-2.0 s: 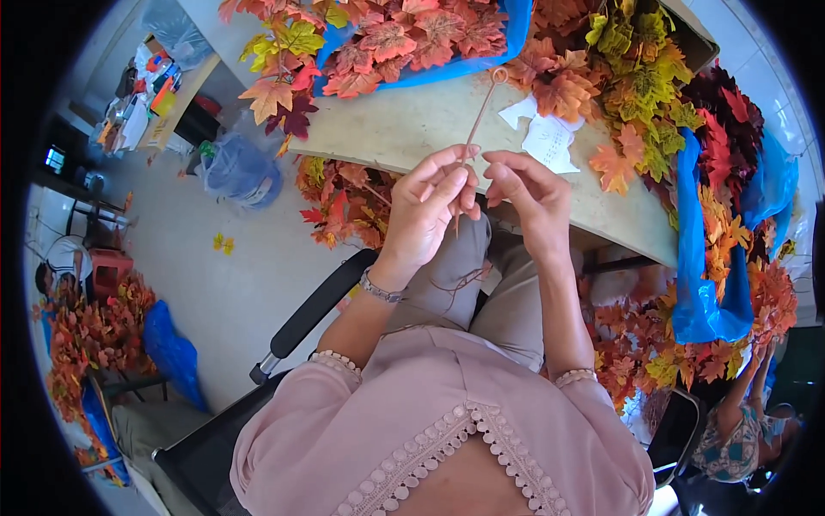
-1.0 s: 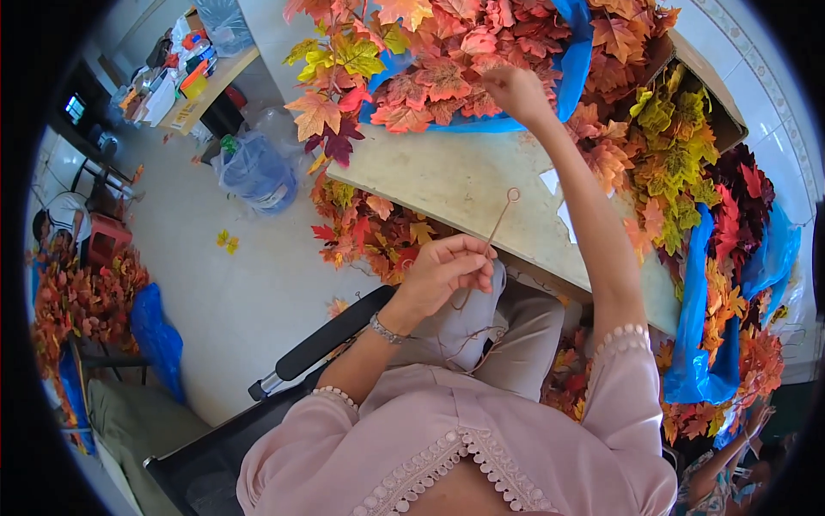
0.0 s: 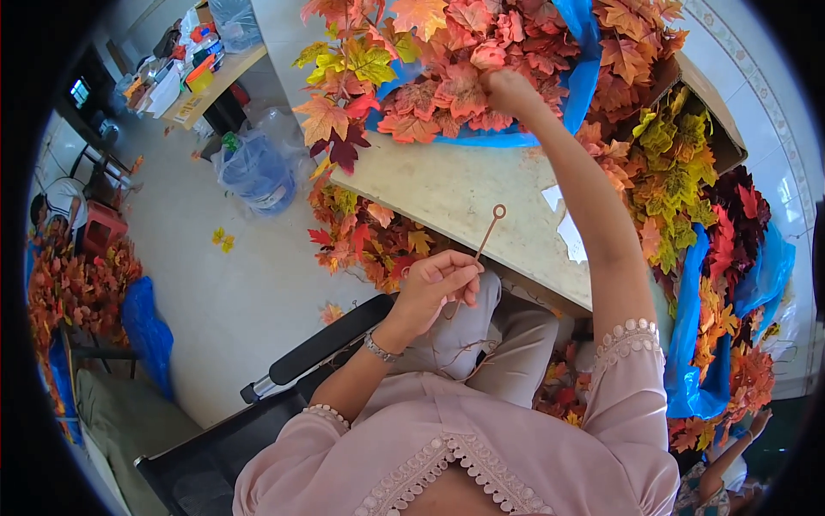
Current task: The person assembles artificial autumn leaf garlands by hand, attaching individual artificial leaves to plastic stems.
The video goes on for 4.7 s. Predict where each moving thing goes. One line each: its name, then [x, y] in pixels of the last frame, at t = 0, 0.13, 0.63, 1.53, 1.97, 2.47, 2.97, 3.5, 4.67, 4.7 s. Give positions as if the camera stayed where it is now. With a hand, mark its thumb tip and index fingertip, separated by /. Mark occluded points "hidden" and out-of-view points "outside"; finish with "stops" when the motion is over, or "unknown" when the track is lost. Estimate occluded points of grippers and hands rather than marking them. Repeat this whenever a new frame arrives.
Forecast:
brown plastic stem with ring end: [477, 258] [476, 257] [490, 242] [587, 286] [577, 277] [572, 272] [567, 273] [569, 279] [560, 283] [560, 283]
coral-red veined maple leaf pair: [467, 88] [473, 62] [614, 90] [562, 339] [550, 328] [544, 318] [538, 321] [537, 325] [537, 340] [537, 340]
left hand: [471, 270]/[480, 270] [470, 265]/[479, 266] [489, 249]/[495, 243] [583, 295]/[587, 290] [571, 286]/[572, 282] [566, 279]/[569, 276] [563, 280]/[563, 278] [565, 284]/[565, 283] [562, 293]/[556, 294] [561, 293]/[555, 295]
right hand: [496, 89]/[490, 83] [497, 77]/[496, 69] [587, 132]/[581, 124] [590, 306]/[597, 287] [572, 307]/[577, 292] [563, 299]/[583, 283] [559, 303]/[581, 287] [559, 303]/[579, 287] [554, 308]/[574, 291] [554, 309]/[574, 291]

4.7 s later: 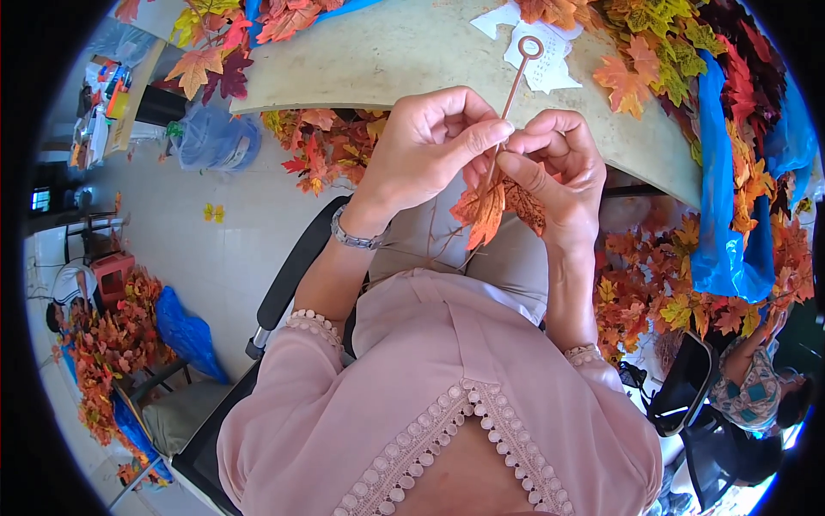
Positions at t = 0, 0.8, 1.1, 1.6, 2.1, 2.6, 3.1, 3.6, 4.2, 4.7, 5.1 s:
brown plastic stem with ring end: [504, 117] [511, 126] [503, 156] [467, 140] [455, 138] [446, 107] [484, 106] [477, 94] [457, 90] [446, 92] [429, 86]
coral-red veined maple leaf pair: [494, 206] [516, 201] [514, 178] [489, 193] [485, 146] [475, 130] [500, 146] [496, 120] [477, 119] [475, 114] [455, 110]
peach-pink maple leaf pair: [627, 80] [627, 80] [627, 80] [627, 80] [627, 80] [627, 80] [627, 80] [627, 80] [648, 56] [622, 62] [644, 79]
left hand: [507, 130]/[504, 136] [496, 115]/[505, 129] [484, 147]/[502, 147] [442, 168]/[442, 153] [454, 162]/[455, 162] [441, 136]/[449, 130] [473, 130]/[477, 124] [464, 106]/[474, 111] [449, 116]/[453, 111] [441, 110]/[448, 106] [424, 108]/[431, 102]
right hand: [507, 156]/[533, 126] [526, 129]/[539, 96] [529, 132]/[548, 90] [496, 145]/[490, 111] [492, 128]/[491, 95] [611, 120]/[602, 102] [534, 155]/[522, 112] [652, 68]/[645, 54] [668, 57]/[670, 53] [663, 90]/[672, 88] [675, 106]/[682, 109]

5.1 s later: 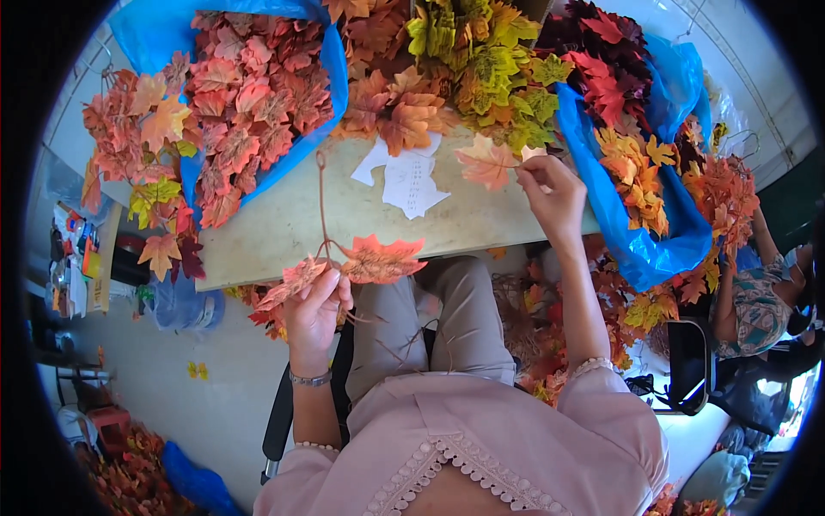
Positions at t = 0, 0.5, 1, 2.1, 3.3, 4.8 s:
brown plastic stem with ring end: [327, 255] [337, 247] [337, 248] [337, 254] [333, 242] [367, 247]
coral-red veined maple leaf pair: [351, 267] [359, 260] [358, 261] [358, 261] [353, 247] [356, 284]
peach-pink maple leaf pair: [491, 163] [574, 61] [525, 191] [517, 177] [511, 188] [511, 188]
yellow-green maple leaf pair: hidden hidden hidden hidden [483, 161] [403, 322]
left hand: [329, 273]/[332, 267] [337, 267]/[337, 259] [336, 264]/[334, 259] [339, 269]/[340, 266] [331, 255]/[331, 250] [364, 268]/[374, 257]
right hand: [529, 166]/[535, 165] [595, 60]/[599, 57] [550, 212]/[551, 205] [553, 157]/[548, 155] [518, 160]/[504, 151] [398, 279]/[407, 259]

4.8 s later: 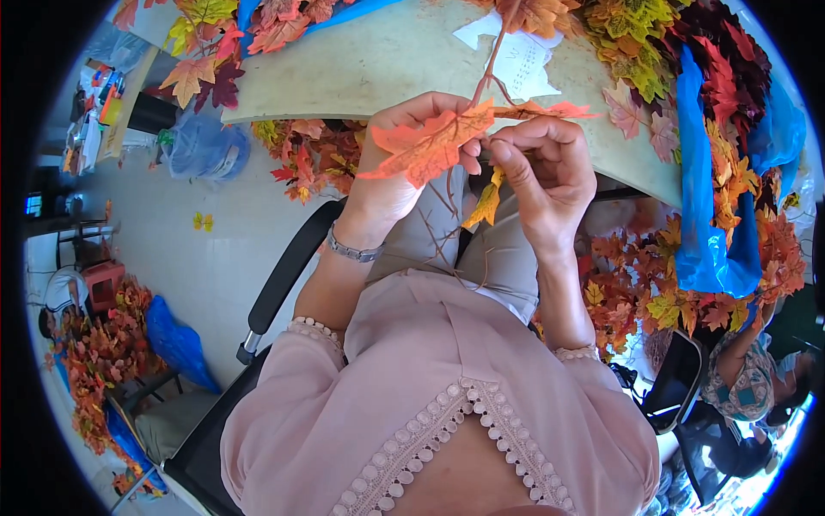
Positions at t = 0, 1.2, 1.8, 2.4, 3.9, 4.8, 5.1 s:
brown plastic stem with ring end: [477, 98] [477, 97] [468, 113] [467, 114] [490, 124] [464, 102] [483, 105]
coral-red veined maple leaf pair: [445, 137] [427, 137] [438, 162] [446, 177] [436, 184] [435, 160] [456, 157]
yellow-green maple leaf pair: [486, 204] [463, 210] hidden hidden [489, 218] [506, 227] [512, 231]
left hand: [466, 120]/[478, 115] [456, 115]/[458, 94] [453, 137]/[458, 107] [460, 131]/[458, 116] [477, 135]/[471, 126] [468, 138]/[467, 136] [480, 144]/[478, 140]
right hand: [499, 151]/[518, 131] [496, 155]/[518, 134] [499, 155]/[520, 135] [492, 162]/[515, 134] [506, 170]/[525, 146] [515, 170]/[525, 157] [520, 176]/[528, 159]

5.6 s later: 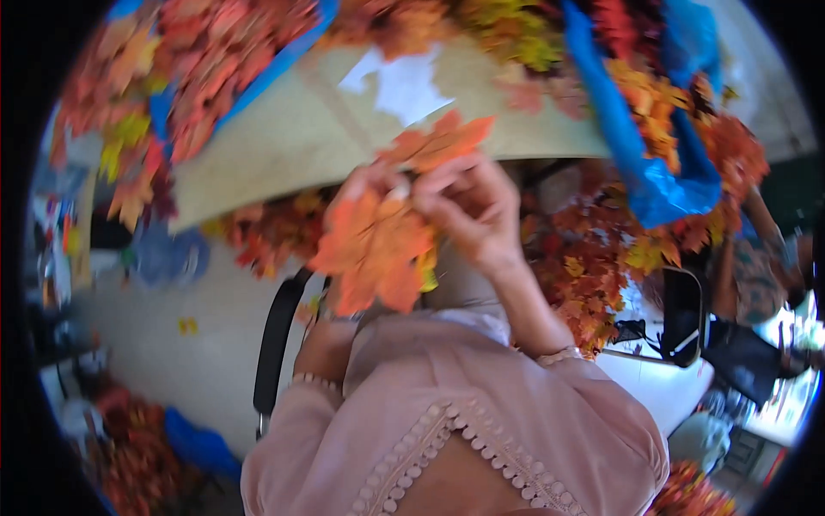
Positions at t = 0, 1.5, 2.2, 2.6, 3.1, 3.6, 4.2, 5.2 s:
brown plastic stem with ring end: [393, 168] [381, 180] [371, 162] [392, 167] [379, 167] [382, 172] [378, 164] [403, 199]
coral-red veined maple leaf pair: [387, 232] [403, 242] [371, 239] [402, 240] [371, 243] [382, 245] [373, 238] [452, 158]
yellow-green maple leaf pair: [427, 268] hidden [421, 253] [422, 253] [423, 252] [421, 247] [418, 240] [440, 215]
left hand: [398, 192]/[398, 191] [397, 199]/[387, 205] [391, 183]/[385, 191] [398, 191]/[389, 192] [399, 190]/[387, 192] [397, 191]/[387, 196] [386, 182]/[383, 184] [382, 193]/[407, 208]
right hand: [425, 202]/[436, 181] [415, 200]/[423, 168] [417, 199]/[411, 193] [419, 200]/[414, 191] [421, 202]/[419, 195] [415, 207]/[413, 200] [412, 195]/[407, 188] [440, 175]/[425, 152]

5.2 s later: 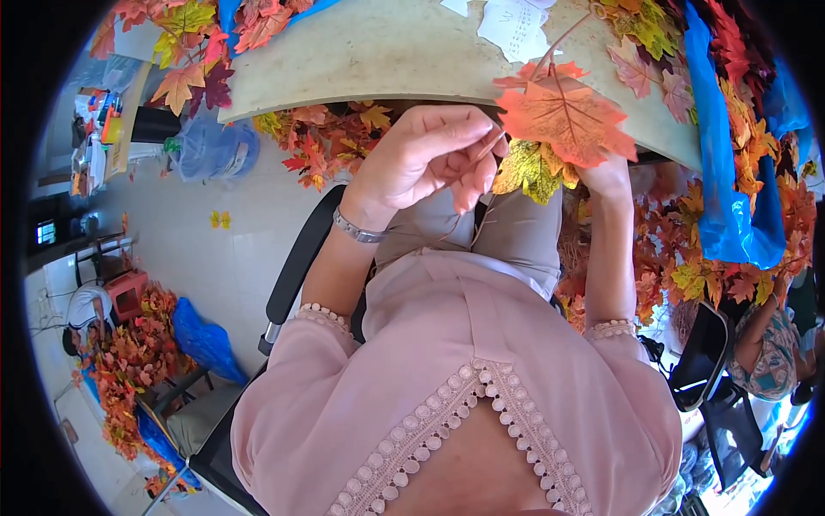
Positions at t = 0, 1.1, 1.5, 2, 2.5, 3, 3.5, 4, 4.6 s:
brown plastic stem with ring end: [496, 139] [281, 94] [294, 80] [321, 76] [383, 47] [424, 55] [443, 68] [459, 76] [458, 79]
coral-red veined maple leaf pair: [562, 114] [286, 47] [296, 39] [317, 33] [390, 11] [358, 53] [362, 50] [373, 52] [369, 54]
yellow-green maple leaf pair: [532, 170] [281, 101] [285, 94] [306, 73] [364, 54] [383, 36] [389, 28] [407, 23] [413, 29]
orange maple leaf pair: hidden outside outside [587, 22] [572, 49] [477, 157] [499, 170] stops
left hand: [478, 125]/[500, 151] [307, 118]/[320, 97] [322, 106]/[328, 80] [337, 96]/[347, 71] [393, 82]/[406, 55] [450, 87]/[446, 81] [453, 94]/[451, 91] [463, 99]/[460, 95] [461, 103]/[461, 97]
right hand: [541, 128]/[532, 98] outside outside [643, 46]/[640, 33] [618, 72]/[620, 59] [507, 130]/[522, 134] [491, 128]/[473, 103] [492, 126]/[486, 113] [494, 131]/[488, 116]

